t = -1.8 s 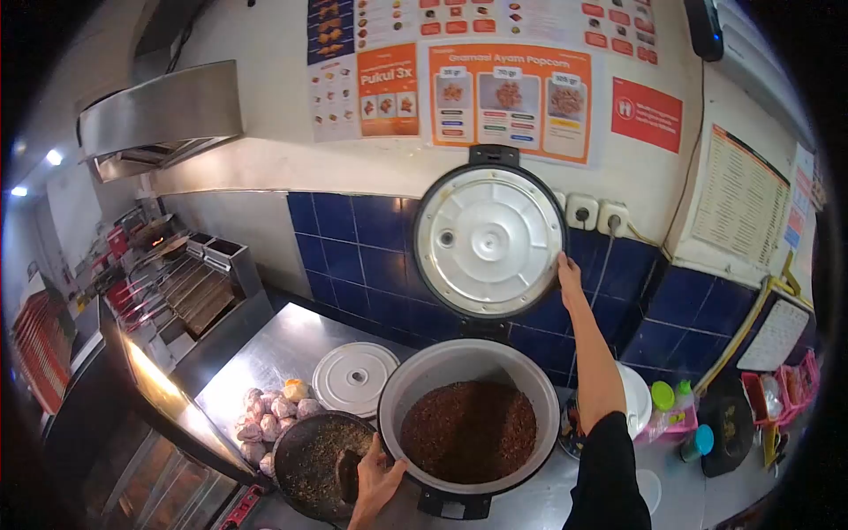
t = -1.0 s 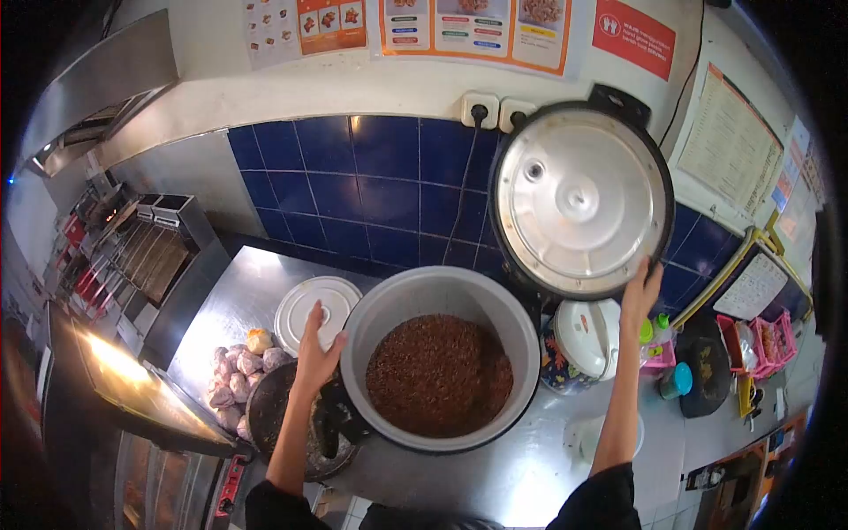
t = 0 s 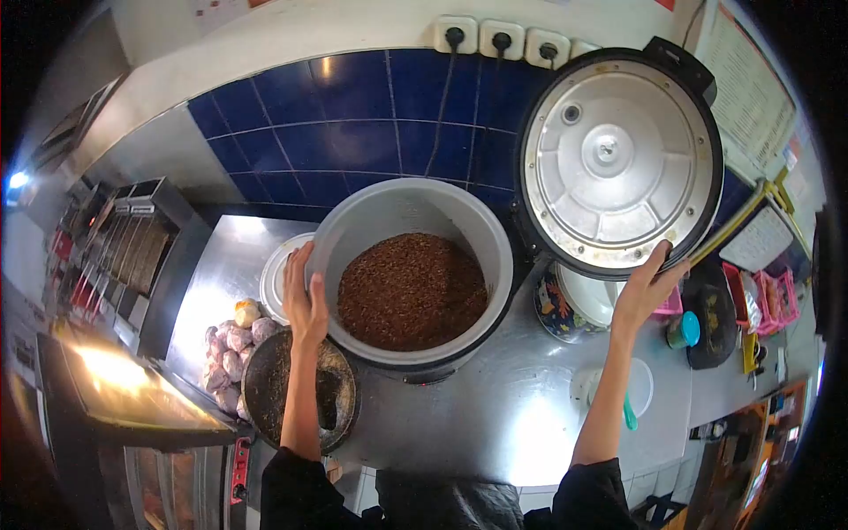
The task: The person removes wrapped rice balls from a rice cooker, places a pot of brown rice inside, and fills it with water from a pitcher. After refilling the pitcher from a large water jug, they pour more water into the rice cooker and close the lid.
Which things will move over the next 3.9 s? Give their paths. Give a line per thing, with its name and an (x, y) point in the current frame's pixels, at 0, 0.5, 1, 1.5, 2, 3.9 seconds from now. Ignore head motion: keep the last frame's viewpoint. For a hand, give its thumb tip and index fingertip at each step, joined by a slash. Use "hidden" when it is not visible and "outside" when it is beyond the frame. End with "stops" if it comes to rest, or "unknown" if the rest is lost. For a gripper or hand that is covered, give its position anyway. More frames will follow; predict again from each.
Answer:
large rice cooker with hinged lid: (413, 278) (396, 300) (400, 275) (392, 255) (391, 251) hidden
left hand: (316, 269)/(309, 242) (314, 250)/(306, 228) (305, 207)/(306, 196) (301, 210)/(302, 201) (288, 205)/(288, 201) (574, 503)/(576, 502)
right hand: (664, 243)/(681, 249) (648, 229)/(656, 242) (620, 249)/(643, 248) (600, 275)/(615, 266) (547, 264)/(554, 249) outside

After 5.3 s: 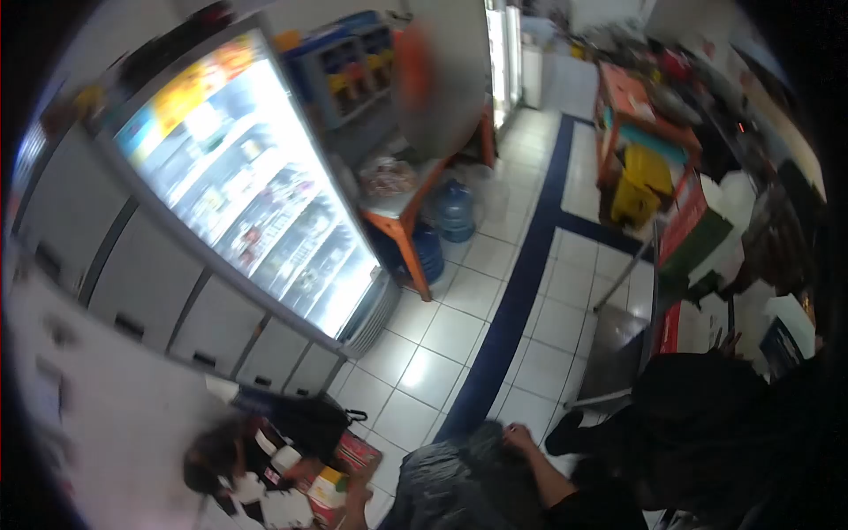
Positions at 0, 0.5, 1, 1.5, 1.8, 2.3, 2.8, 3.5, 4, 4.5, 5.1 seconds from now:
large blue water jug: (454, 212) (454, 212) (454, 212) (454, 212) (454, 212) (453, 206) (475, 215) (518, 221) (529, 205) (540, 194) (550, 205)
left hand: (372, 480)/(368, 480) (469, 240)/(470, 241) (464, 211)/(465, 216) (491, 178)/(492, 181) (477, 179)/(473, 185) (453, 183)/(447, 186) (474, 190)/(469, 193) (520, 190)/(515, 195) (537, 175)/(530, 174) (543, 160)/(537, 156) (485, 209)/(482, 212)
right hand: (503, 426)/(503, 428) (564, 318)/(562, 323) (555, 178)/(555, 184) (520, 135)/(522, 136) (513, 152)/(514, 153) (497, 182)/(500, 185) (519, 173)/(523, 176) (497, 214)/(496, 215) (515, 177)/(515, 180) (552, 171)/(552, 179) (554, 170)/(555, 177)

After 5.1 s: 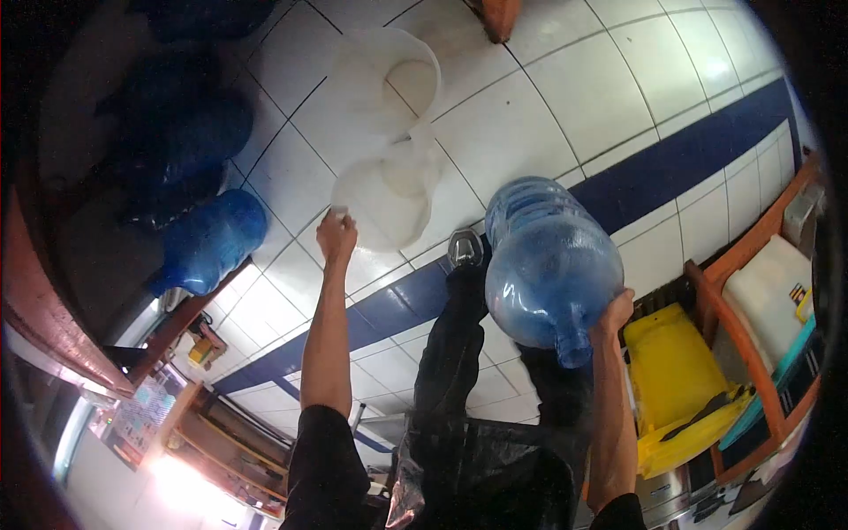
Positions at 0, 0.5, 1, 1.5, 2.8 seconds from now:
large blue water jug: (550, 265) (549, 271) (552, 278) (533, 320) (547, 421)
translucent plastic pitcher: (383, 201) (365, 243) stops
left hand: (349, 214)/(342, 210) (414, 326)/(409, 309) (591, 340)/(585, 325) (555, 392)/(550, 386) (487, 451)/(487, 435)
right hand: (627, 285)/(612, 282) (630, 279)/(610, 275) (621, 238)/(601, 230) (634, 247)/(617, 237) (672, 356)/(677, 330)

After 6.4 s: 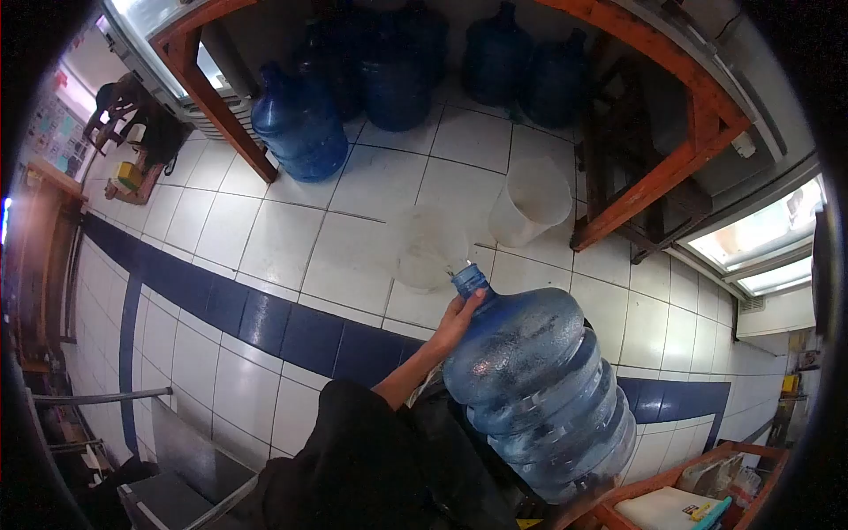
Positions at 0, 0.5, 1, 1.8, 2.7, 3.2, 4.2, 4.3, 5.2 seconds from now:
large blue water jug: (537, 391) (539, 391) (541, 390) (543, 388) (545, 385) (559, 380) (557, 368) stops

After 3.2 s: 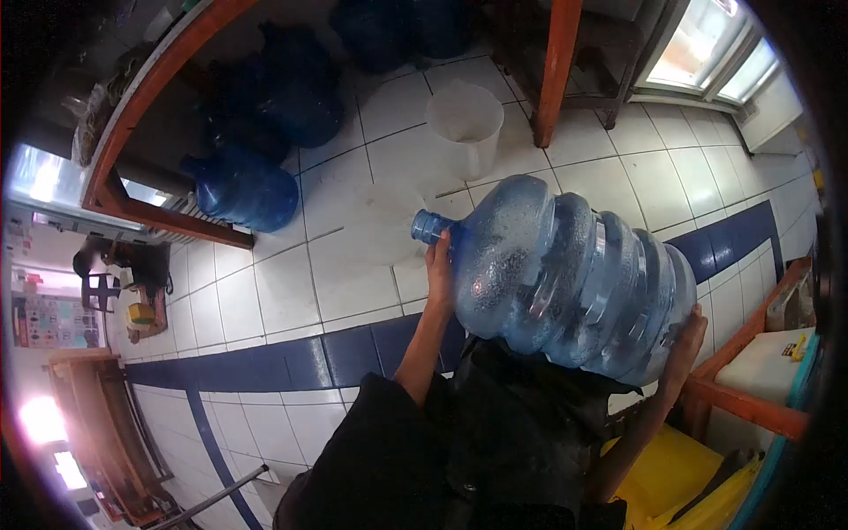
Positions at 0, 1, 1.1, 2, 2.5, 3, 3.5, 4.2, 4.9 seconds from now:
right hand: (701, 305)/(686, 314) (698, 275)/(687, 283) stops

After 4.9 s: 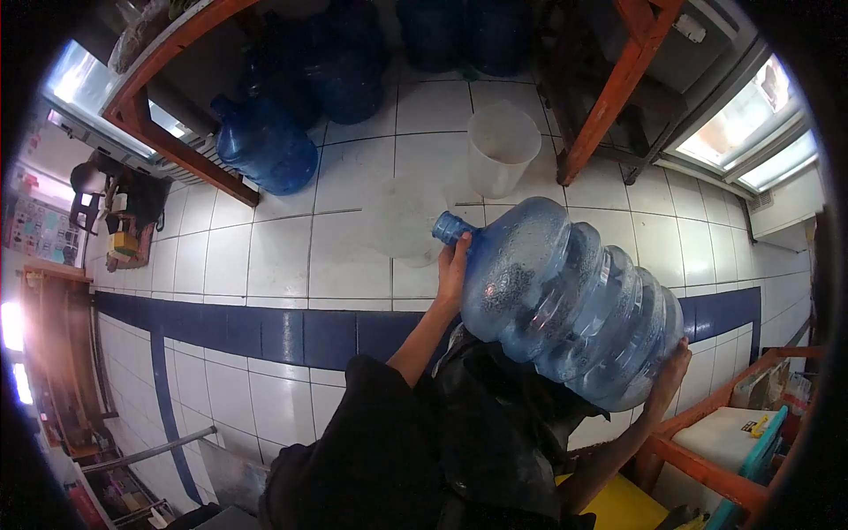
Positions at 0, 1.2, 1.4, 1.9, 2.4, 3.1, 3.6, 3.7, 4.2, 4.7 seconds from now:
large blue water jug: (570, 302) (567, 302) (567, 302) (568, 301) (563, 299) (562, 301) (571, 324) (571, 328) (580, 319) (576, 292)
translucent plastic pitcher: (502, 147) (502, 147) (502, 147) (502, 147) (502, 147) (502, 147) (505, 149) (499, 160) (491, 175) (491, 175)
left hand: (464, 231)/(471, 239) (462, 231)/(470, 239) (461, 232)/(469, 238) (461, 230)/(468, 240) (459, 227)/(459, 233) (443, 192)/(448, 188) (497, 179)/(498, 175) (503, 190)/(505, 188) (519, 216)/(529, 231) (535, 179)/(537, 193)
right hand: (690, 337)/(674, 343) (687, 335)/(676, 342) (688, 335)/(675, 341) (685, 337)/(670, 343) (680, 341)/(665, 343) (652, 377)/(645, 365) (647, 415)/(635, 403) (647, 419)/(635, 407) (657, 417)/(647, 408) (668, 383)/(658, 380)

